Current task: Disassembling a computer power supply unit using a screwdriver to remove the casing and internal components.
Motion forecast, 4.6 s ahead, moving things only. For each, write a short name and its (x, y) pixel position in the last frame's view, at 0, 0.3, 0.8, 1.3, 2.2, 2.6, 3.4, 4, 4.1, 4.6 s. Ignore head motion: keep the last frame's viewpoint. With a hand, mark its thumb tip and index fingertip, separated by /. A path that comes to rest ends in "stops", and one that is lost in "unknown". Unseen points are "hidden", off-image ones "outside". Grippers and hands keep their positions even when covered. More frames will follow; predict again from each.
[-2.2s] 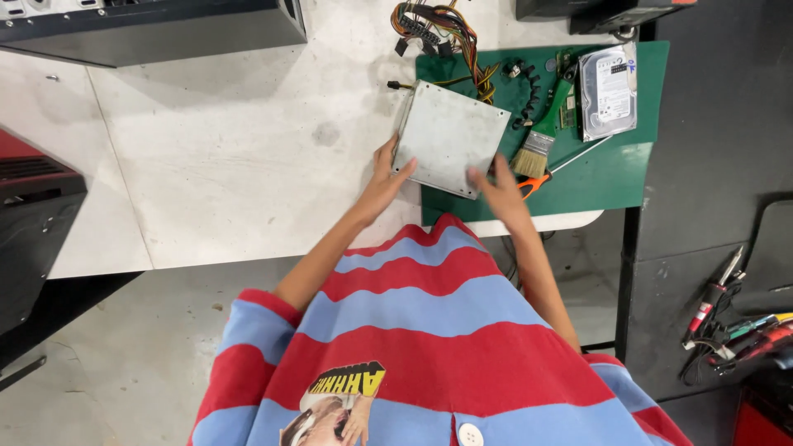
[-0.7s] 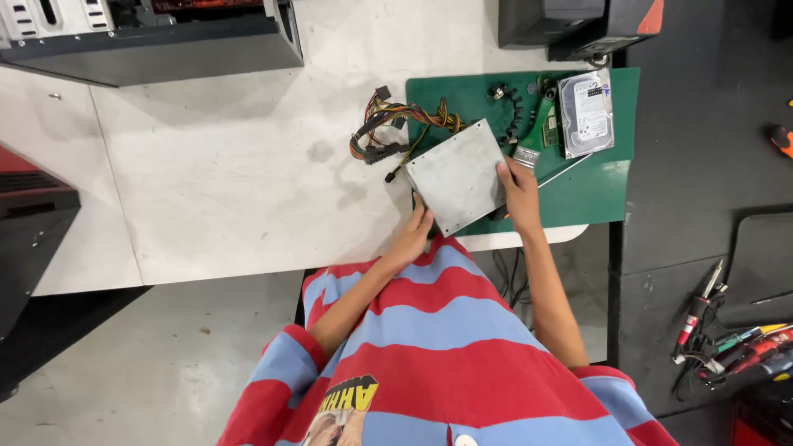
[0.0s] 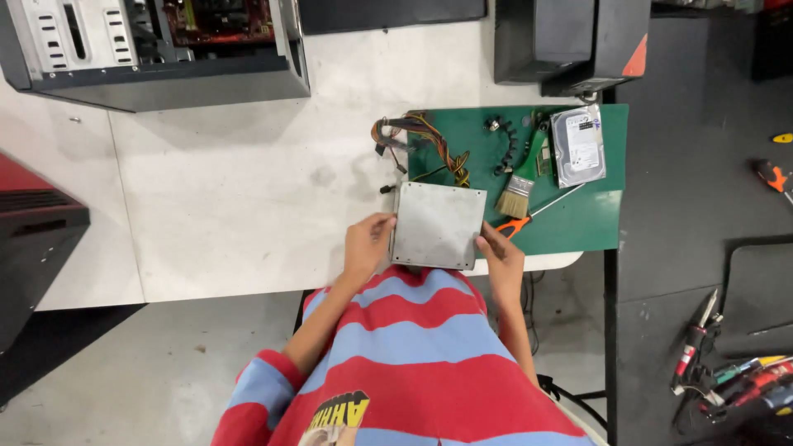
left hand: (394, 224)/(391, 214) (406, 216)/(399, 206) (416, 219)/(414, 213) (422, 228)/(424, 175) (421, 204)/(413, 187) (419, 201)/(409, 178) (422, 229)/(405, 208) (411, 226)/(396, 205) (413, 225)/(398, 205) (412, 212)/(395, 215)
right hand: (478, 241)/(483, 227) (470, 236)/(480, 230) (485, 244)/(490, 237) (477, 241)/(506, 198) (477, 209)/(487, 196) (486, 193)/(499, 171) (491, 144)/(488, 128) (478, 195)/(486, 177) (461, 212)/(472, 192) (464, 221)/(482, 213)

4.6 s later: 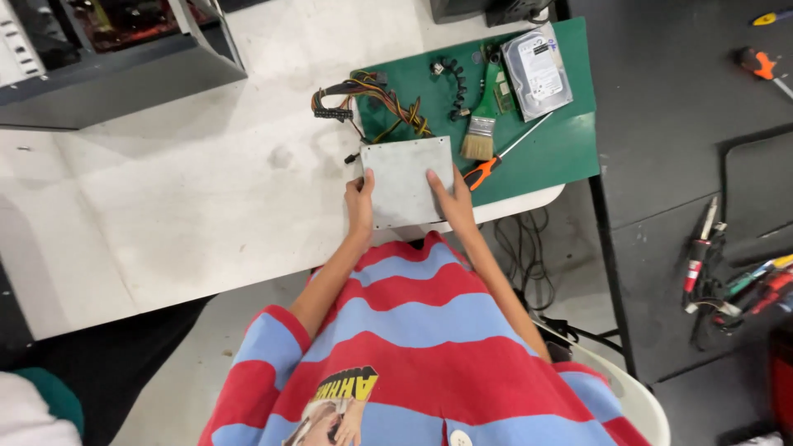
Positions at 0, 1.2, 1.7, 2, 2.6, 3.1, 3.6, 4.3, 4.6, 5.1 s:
grey metal power supply with cables: (408, 182) (335, 214) (337, 195) stops
long screwdriver with orange and black handle: (499, 157) (499, 157) (493, 157) (499, 165) (517, 198) (530, 275) (520, 265) (455, 285) (446, 296) (446, 294)
black spiral cable wrap: (460, 84) (472, 83) (440, 155) stops
small screw: hidden (432, 77) (432, 77) (432, 77) (432, 77) (431, 75) (433, 76) (378, 195) (359, 211) (344, 221)
left hand: (373, 170)/(362, 178) (299, 203)/(297, 203) (307, 180)/(295, 181) (303, 187)/(283, 190) (381, 126)/(376, 114) (431, 77)/(427, 74) (431, 81)/(429, 78) (381, 198)/(373, 191) (362, 209)/(355, 203) (348, 217)/(337, 217)
right hand: (421, 167)/(444, 156) (463, 95)/(476, 80) (454, 161)/(467, 155) (471, 179)/(499, 173) (503, 221)/(501, 206) (516, 297)/(515, 278) (501, 286)/(508, 275) (450, 315)/(464, 285) (442, 325)/(452, 296) (445, 328)/(455, 294)

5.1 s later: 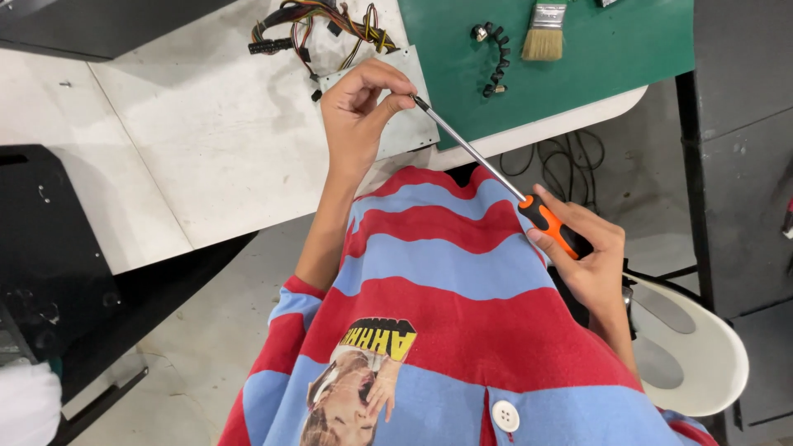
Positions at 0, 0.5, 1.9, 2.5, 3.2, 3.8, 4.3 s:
long screwdriver with orange and black handle: (523, 199) (527, 193) (539, 117) (542, 114) (527, 70) (518, 56) (499, 22)
small screw: (414, 95) (384, 102) (376, 73) (421, 56) (420, 55) (401, 58) (395, 56)
left hand: (417, 94)/(405, 93) (390, 98)/(380, 98) (385, 68)/(374, 44) (398, 48)/(371, 2) (426, 103)/(390, 55) (428, 101)/(391, 47) (428, 101)/(396, 56)
right hand: (528, 231)/(540, 191) (547, 202)/(543, 189) (544, 146)/(545, 105) (550, 144)/(550, 102) (543, 93)/(532, 58) (540, 68)/(521, 38) (534, 18)/(501, 1)

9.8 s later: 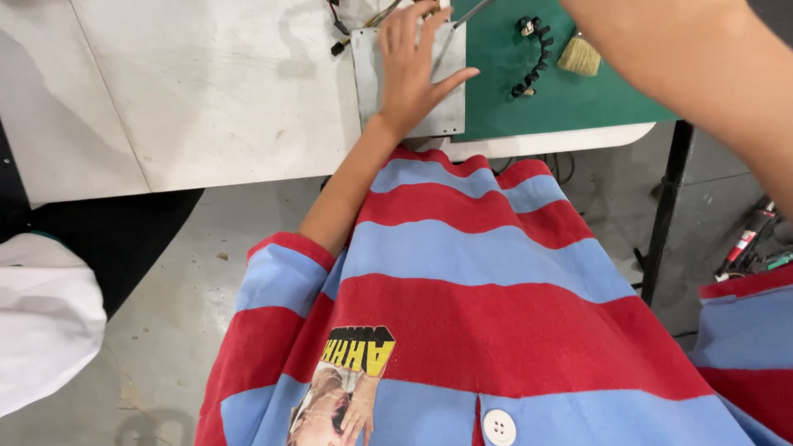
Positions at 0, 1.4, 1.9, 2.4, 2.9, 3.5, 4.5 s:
long screwdriver with orange and black handle: hidden hidden hidden (734, 22) (566, 68) (559, 41) (563, 128)
left hand: (485, 66)/(451, 14) (456, 7)/(477, 8) (447, 37)/(442, 4) (439, 49)/(441, 35) (452, 32)/(436, 30) (442, 32)/(437, 31) outside

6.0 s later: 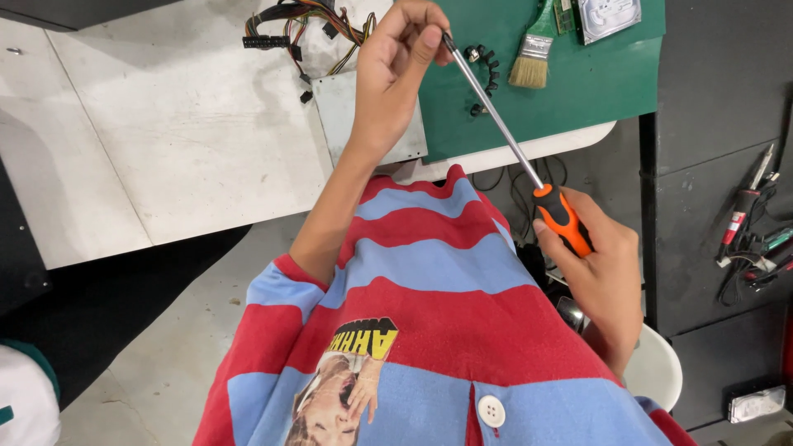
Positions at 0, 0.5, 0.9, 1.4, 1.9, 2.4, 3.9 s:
long screwdriver with orange and black handle: (540, 187) (552, 189) (549, 193) (550, 199) (525, 186) (519, 188) (529, 206)
small screw: (445, 33) (456, 31) (459, 26) (470, 70) (416, 89) (402, 95) (380, 94)
left hand: (435, 30)/(446, 32) (448, 21)/(455, 28) (453, 23)/(462, 23) (468, 60)/(462, 68) (406, 102)/(414, 81) (393, 95)/(401, 94) (376, 98)/(391, 90)
right hand: (541, 225)/(548, 203) (564, 201)/(577, 184) (557, 210)/(574, 188) (546, 233)/(547, 206) (530, 218)/(529, 197) (522, 220)/(525, 199) (583, 208)/(548, 204)

